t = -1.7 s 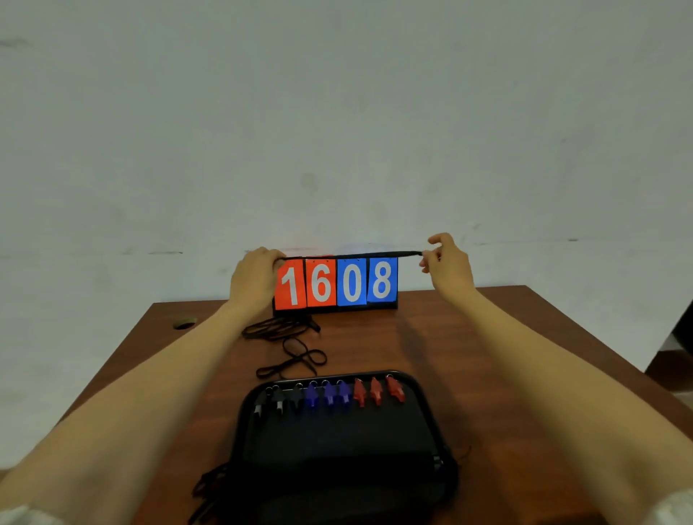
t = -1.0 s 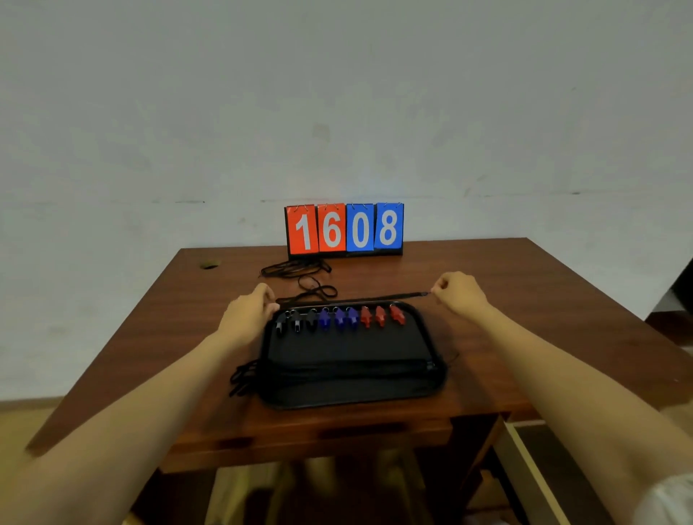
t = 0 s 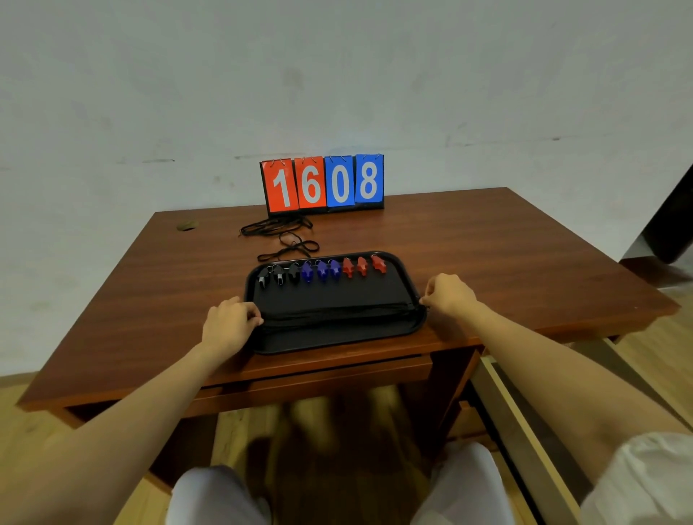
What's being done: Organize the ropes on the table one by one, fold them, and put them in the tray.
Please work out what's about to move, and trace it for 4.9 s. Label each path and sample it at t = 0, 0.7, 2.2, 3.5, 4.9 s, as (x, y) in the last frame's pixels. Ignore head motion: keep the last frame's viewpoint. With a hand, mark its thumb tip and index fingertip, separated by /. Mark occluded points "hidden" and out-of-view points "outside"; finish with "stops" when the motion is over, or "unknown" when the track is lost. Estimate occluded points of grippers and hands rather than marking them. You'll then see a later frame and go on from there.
black rope: (291, 247) (291, 247) (291, 247) (298, 216) (335, 275)
left hand: (259, 314)/(257, 317) (277, 328)/(276, 303) (267, 259)/(269, 250) (304, 202)/(304, 208) (236, 282)/(246, 287)
right hand: (421, 300)/(429, 301) (402, 312)/(389, 292) (327, 245)/(325, 240) (307, 168)/(307, 174) (443, 259)/(436, 268)

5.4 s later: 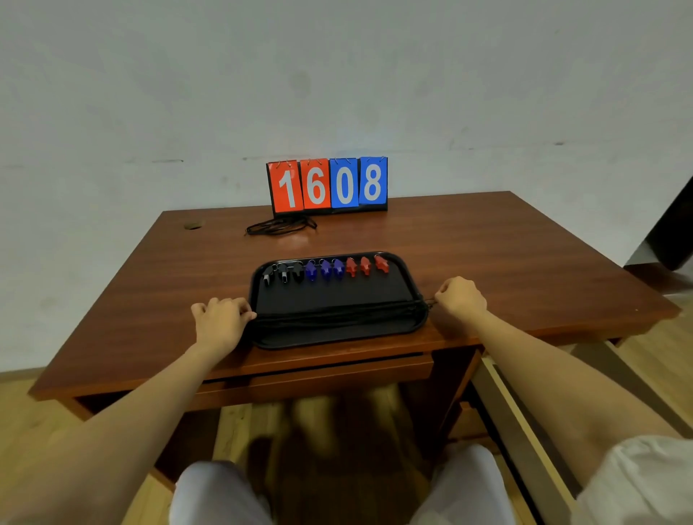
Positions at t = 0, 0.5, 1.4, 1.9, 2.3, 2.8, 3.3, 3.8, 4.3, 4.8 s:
black rope: (280, 225) (280, 225) (280, 225) (280, 225) (280, 225) (294, 229) (302, 210) (315, 197) (317, 182) (313, 183)
black rope: (285, 227) (285, 227) (285, 227) (285, 227) (285, 227) (297, 232) (297, 223) (307, 228) stops
left hand: (251, 307)/(247, 313) (247, 311)/(250, 304) (300, 307)/(302, 295) (270, 237)/(271, 224) (250, 238)/(254, 226) (269, 242)/(268, 243) (297, 196)/(302, 196) (304, 172)/(308, 174) (323, 186)/(324, 190) (237, 199)/(248, 197)
right hand: (443, 294)/(442, 304) (429, 294)/(432, 290) (380, 294)/(373, 282) (325, 226)/(321, 212) (305, 232)/(291, 221) (325, 230)/(321, 226) (302, 210)/(302, 200) (310, 184)/(306, 170) (330, 140)/(329, 142) (386, 162)/(386, 161)

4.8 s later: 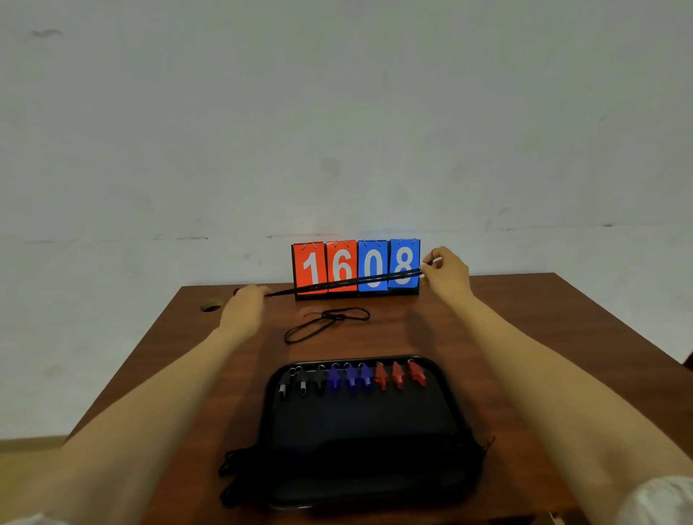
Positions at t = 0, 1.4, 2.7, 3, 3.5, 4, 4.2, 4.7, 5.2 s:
black rope: (342, 284) (365, 447) (373, 458) (377, 455) (375, 455) hidden hidden hidden hidden
black rope: (326, 320) (326, 320) (326, 320) (326, 320) (326, 320) (326, 320) (326, 320) (321, 322) (327, 335)
left hand: (257, 299)/(269, 294) (253, 445)/(257, 451) (279, 477)/(283, 477) (296, 479)/(299, 462) (326, 457)/(327, 437) (309, 348)/(306, 339) (303, 328)/(302, 321) (303, 327)/(307, 320) (300, 342)/(301, 344)
right hand: (426, 264)/(426, 264) (481, 435)/(484, 442) (468, 459)/(463, 457) (460, 454)/(456, 436) (430, 444)/(424, 427) (352, 337)/(350, 324) (343, 320)/(337, 311) (321, 311)/(323, 307) (348, 324)/(343, 319)

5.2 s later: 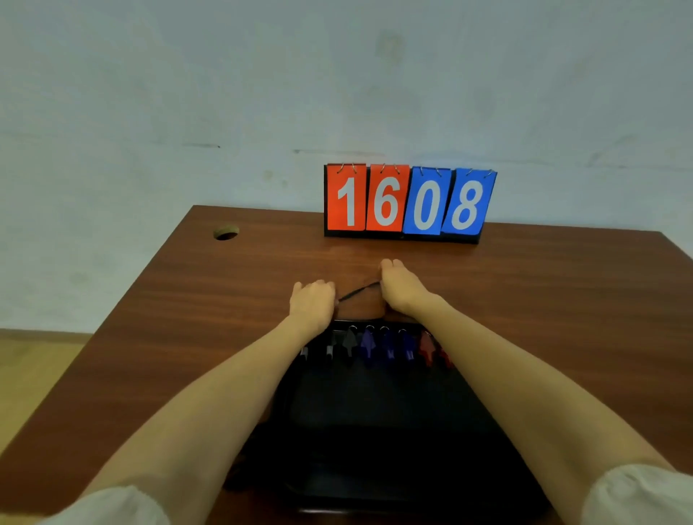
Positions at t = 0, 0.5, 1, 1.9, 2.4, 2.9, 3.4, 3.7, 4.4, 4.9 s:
black rope: (362, 289) (431, 211) (430, 280) (437, 273) (428, 379) (408, 438) (408, 441) (413, 441) hidden hidden
black tray with whistles: (395, 411) (395, 411) (395, 411) (395, 411) (395, 411) (395, 411) (395, 411) (395, 411) (399, 405) (388, 387)
left hand: (328, 295)/(329, 295) (417, 191)/(420, 195) (376, 257)/(402, 249) (313, 295)/(313, 307) (296, 374)/(295, 374) (282, 414)/(288, 418) (290, 416)/(293, 418) (314, 429)/(316, 404) outside/(403, 509) (337, 457)/(347, 449)
right hand: (390, 279)/(383, 270) (423, 177)/(414, 174) (489, 145)/(469, 161) (617, 228)/(599, 248) (574, 374)/(588, 408) (545, 435)/(549, 451) (544, 439)/(553, 450) (549, 438)/(546, 416) (513, 421)/(506, 404) (526, 393)/(517, 381)

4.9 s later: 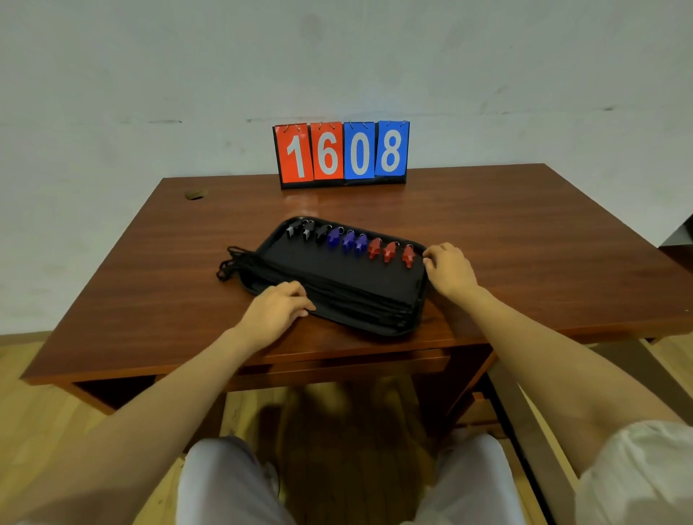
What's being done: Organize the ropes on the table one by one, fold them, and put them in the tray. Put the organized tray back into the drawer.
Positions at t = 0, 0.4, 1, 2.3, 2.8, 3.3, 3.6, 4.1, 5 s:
black tray with whistles: (337, 274) (328, 265) (351, 283) (633, 468) outside (692, 520) (680, 500) (652, 465) (620, 440)
left hand: (301, 313)/(308, 309) (280, 279)/(272, 284) (291, 278)/(289, 261) (541, 407)/(523, 375) (610, 487)/(608, 473) (598, 453)/(584, 430) (591, 438)/(573, 413) (577, 419)/(582, 414) (565, 421)/(546, 399)
right hand: (428, 256)/(426, 254) (408, 251)/(405, 248) (421, 264)/(420, 261) outside outside outside outside outside outside

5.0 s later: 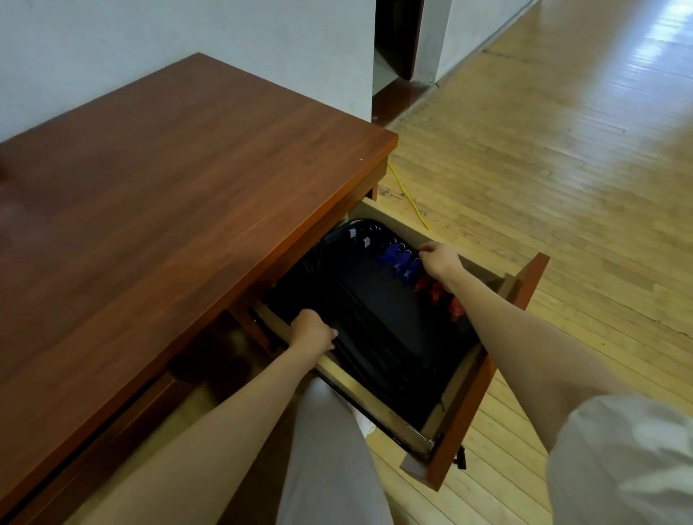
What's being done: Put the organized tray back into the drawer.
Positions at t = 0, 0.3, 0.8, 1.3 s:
left hand: (333, 333)/(316, 319) (340, 333)/(315, 323) (351, 340)/(346, 332) (356, 348)/(357, 341)
right hand: (426, 252)/(421, 245) (418, 249)/(415, 243) (406, 259)/(402, 255) (404, 272)/(402, 261)

